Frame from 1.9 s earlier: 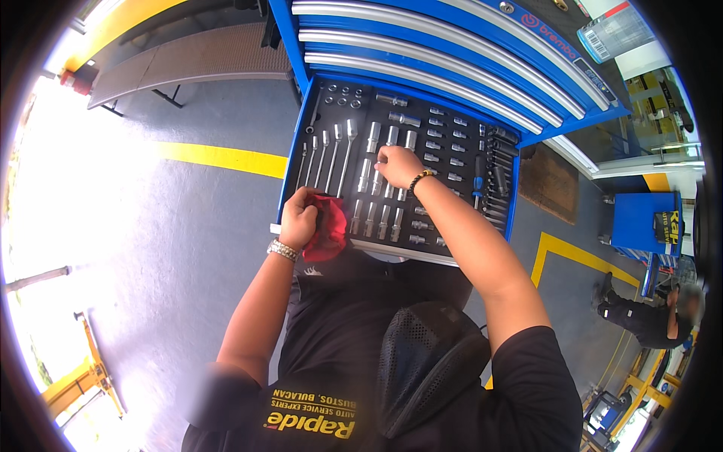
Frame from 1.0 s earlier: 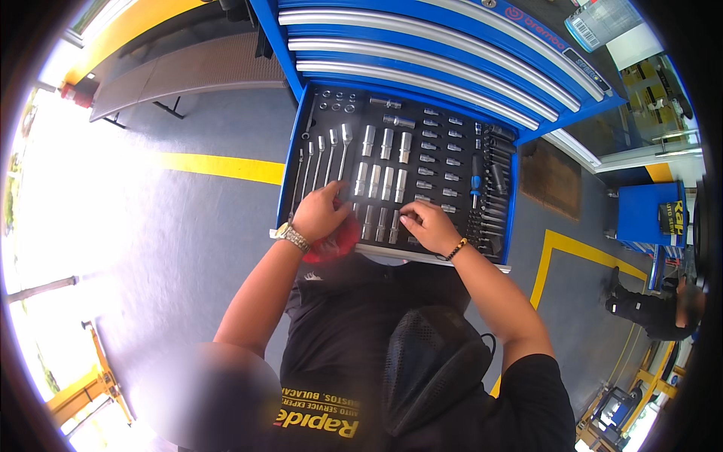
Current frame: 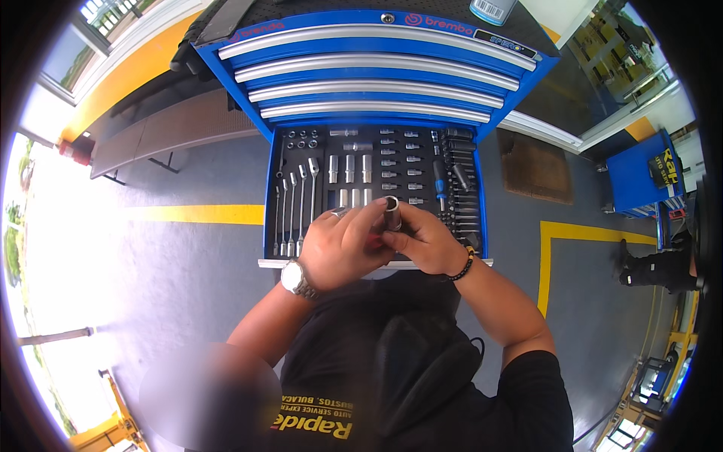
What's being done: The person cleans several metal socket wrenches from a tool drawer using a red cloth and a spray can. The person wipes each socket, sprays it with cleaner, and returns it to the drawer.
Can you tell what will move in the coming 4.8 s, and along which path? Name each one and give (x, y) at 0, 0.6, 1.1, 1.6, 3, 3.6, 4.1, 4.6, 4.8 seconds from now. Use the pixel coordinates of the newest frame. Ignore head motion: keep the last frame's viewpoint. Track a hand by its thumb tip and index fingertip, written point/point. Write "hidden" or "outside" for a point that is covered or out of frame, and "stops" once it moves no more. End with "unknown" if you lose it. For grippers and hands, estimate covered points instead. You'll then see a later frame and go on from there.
red and black cloth: (373, 241) (337, 283) (320, 258) (375, 255) (367, 271) (349, 235) (333, 214) (358, 241) (364, 259)
chrome deep socket: (391, 214) (416, 256) (381, 247) hidden hidden hidden hidden (379, 236) (396, 252)
left hand: (388, 245)/(375, 196) (309, 257)/(338, 255) (282, 245)/(319, 224) (354, 253)/(375, 225) (361, 260)/(376, 232) (333, 201)/(358, 203) (327, 209)/(347, 202) (305, 212)/(358, 205) (350, 249)/(373, 226)
right hand: (387, 241)/(380, 225) (417, 267)/(422, 235) (393, 269)/(394, 236) (392, 253)/(390, 231) (378, 275)/(358, 242) (364, 254)/(372, 244) (354, 265)/(360, 249) (395, 254)/(395, 228) (401, 264)/(404, 240)

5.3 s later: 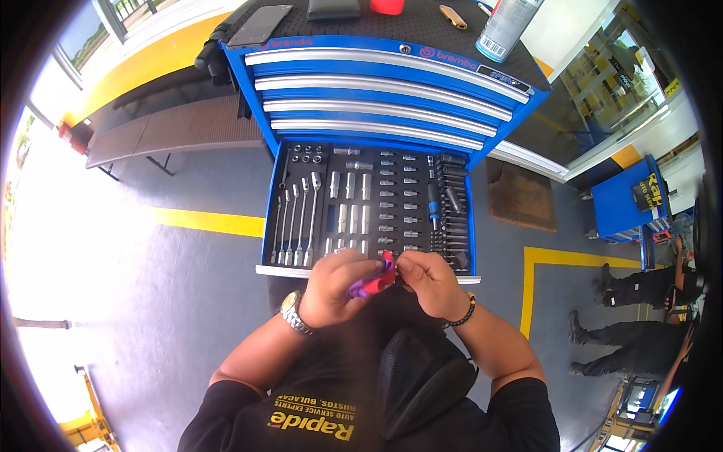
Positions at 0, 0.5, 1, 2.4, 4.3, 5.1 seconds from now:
red and black cloth: (376, 278) (321, 244) (283, 235) stops
chrome deep socket: (397, 257) (393, 255) (394, 254) (330, 217) hidden (339, 218)
chrome deep socket: (354, 219) (354, 219) (354, 219) (354, 219) (351, 225) (451, 227)
left hand: (372, 283)/(379, 262) (305, 222)/(321, 228) (350, 272)/(347, 222) (322, 237)/(329, 201) (344, 235)/(348, 214) (436, 348)/(483, 293)
right hand: (400, 261)/(394, 277) (412, 261)/(405, 249) (418, 253)/(404, 238) (456, 248)/(454, 248) (458, 246)/(454, 247) (440, 251)/(430, 247)

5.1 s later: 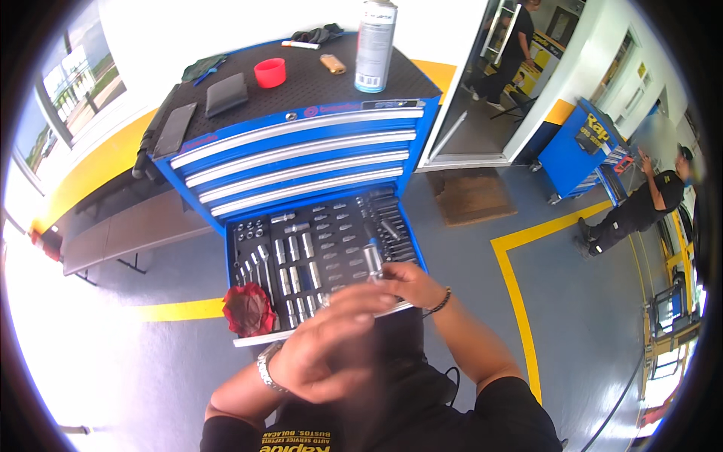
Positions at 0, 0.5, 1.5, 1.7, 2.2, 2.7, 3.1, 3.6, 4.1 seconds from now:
red and black cloth: (249, 310) (249, 310) (340, 301) (341, 305) (357, 314) (298, 300) (339, 335) (328, 324) (315, 302)
chrome deep socket: (373, 262) (430, 261) (363, 318) (375, 324) (365, 328) hidden hidden hidden hidden
left hand: (368, 372)/(373, 319) (309, 359)/(284, 315) (322, 318)/(315, 298) (324, 321)/(322, 293) (352, 358)/(346, 295) (285, 297)/(297, 281) (330, 317)/(339, 307) (306, 290)/(314, 287) (306, 292)/(291, 261)
right hand: (380, 284)/(371, 283) (432, 280)/(423, 276) (371, 335)/(363, 314) (374, 338)/(366, 315) (372, 347)/(361, 320) (340, 343)/(347, 337) (347, 313)/(344, 296) (335, 322)/(324, 290) (320, 311)/(323, 287)

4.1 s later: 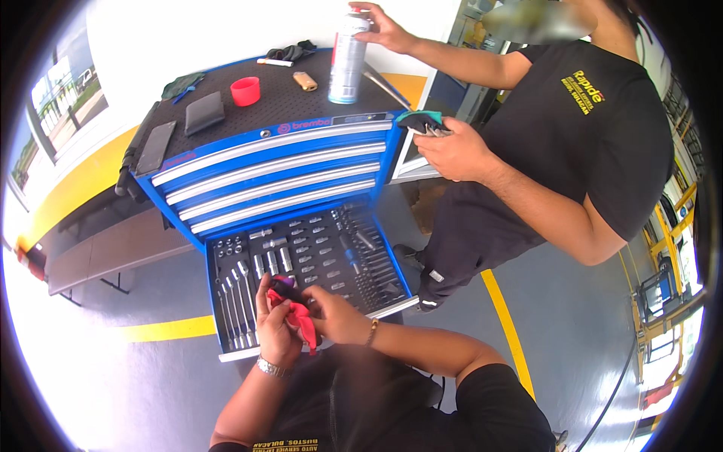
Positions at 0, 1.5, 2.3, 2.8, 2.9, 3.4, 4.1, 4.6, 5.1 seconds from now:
red and black cloth: (294, 313) (243, 332) (243, 332) (245, 332) (244, 332) (240, 328) (258, 321) (278, 314) (254, 320)
chrome deep socket: (294, 287) (294, 287) (294, 287) (294, 287) (294, 287) (295, 288) (278, 296) hidden hidden
left hand: (285, 303)/(269, 275) (235, 328)/(229, 319) (236, 327)/(230, 317) (239, 327)/(232, 317) (239, 328)/(232, 317) (236, 325)/(225, 315) (227, 308)/(251, 295) (260, 296)/(273, 285) (250, 306)/(260, 304)
right hand: (299, 322)/(301, 298) (300, 306)/(286, 278) (299, 303)/(289, 286) (297, 305)/(289, 279) (301, 300)/(291, 273) (310, 302)/(300, 275) (293, 315)/(279, 277) (290, 336)/(269, 291) (332, 341)/(314, 307)

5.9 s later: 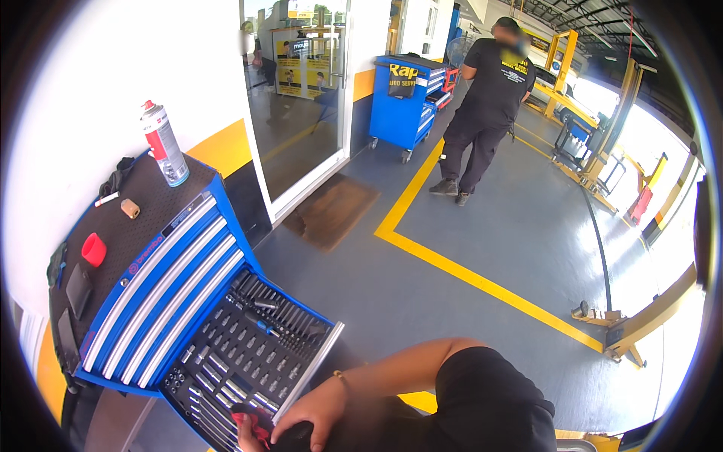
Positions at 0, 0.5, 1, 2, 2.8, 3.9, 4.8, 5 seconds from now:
red and black cloth: (259, 424) (266, 425) (273, 426) (239, 423) (254, 407) (240, 433) (230, 442) (230, 442)
chrome deep socket: hidden hidden hidden (236, 413) (254, 387) (269, 384) (235, 410) (232, 404)
left hand: (240, 414)/(247, 410) (236, 416)/(241, 412) (242, 411)/(246, 403) (246, 416)/(233, 381) (242, 396)/(248, 384) (221, 423)/(208, 425) (260, 406)/(229, 401) (259, 403)/(225, 392)
right hand: outside/(274, 442) outside (262, 413)/(247, 398) (275, 420)/(228, 383) (275, 402)/(242, 370) (283, 399)/(269, 367) (268, 371)/(268, 371) (270, 366)/(271, 368)

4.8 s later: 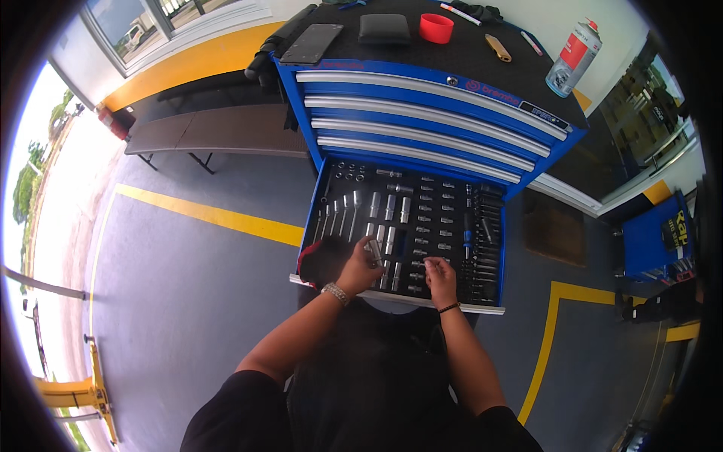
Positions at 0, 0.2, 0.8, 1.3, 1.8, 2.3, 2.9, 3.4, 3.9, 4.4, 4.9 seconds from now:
red and black cloth: (322, 261) (322, 261) (322, 261) (322, 261) (322, 261) (322, 261) (322, 261) (335, 259) (388, 258) (452, 301) (445, 303)
chrome deep socket: (375, 253) (380, 247) (409, 240) stops
large chrome deep socket: (375, 205) (375, 205) (375, 205) (375, 205) (375, 204) (374, 204) (426, 264) (457, 294) (479, 298) (467, 314) (450, 336)
left hand: (384, 270)/(370, 237) (386, 267)/(378, 229) (396, 263)/(401, 224) (395, 260)/(402, 226) (389, 214)/(400, 192) (373, 201)/(372, 194) (420, 245)/(408, 244) (346, 274)/(337, 266) (366, 259)/(373, 245) (437, 314)/(439, 231) (421, 305)/(446, 262)
right hand: (425, 264)/(424, 262) (432, 262)/(429, 264) (429, 264)/(424, 267) (428, 263)/(422, 267) (427, 265)/(422, 268) (430, 264)/(423, 267) (437, 280)/(426, 263) (458, 304)/(450, 279) (468, 331)/(484, 256) (417, 328)/(456, 249) (421, 331)/(456, 298)

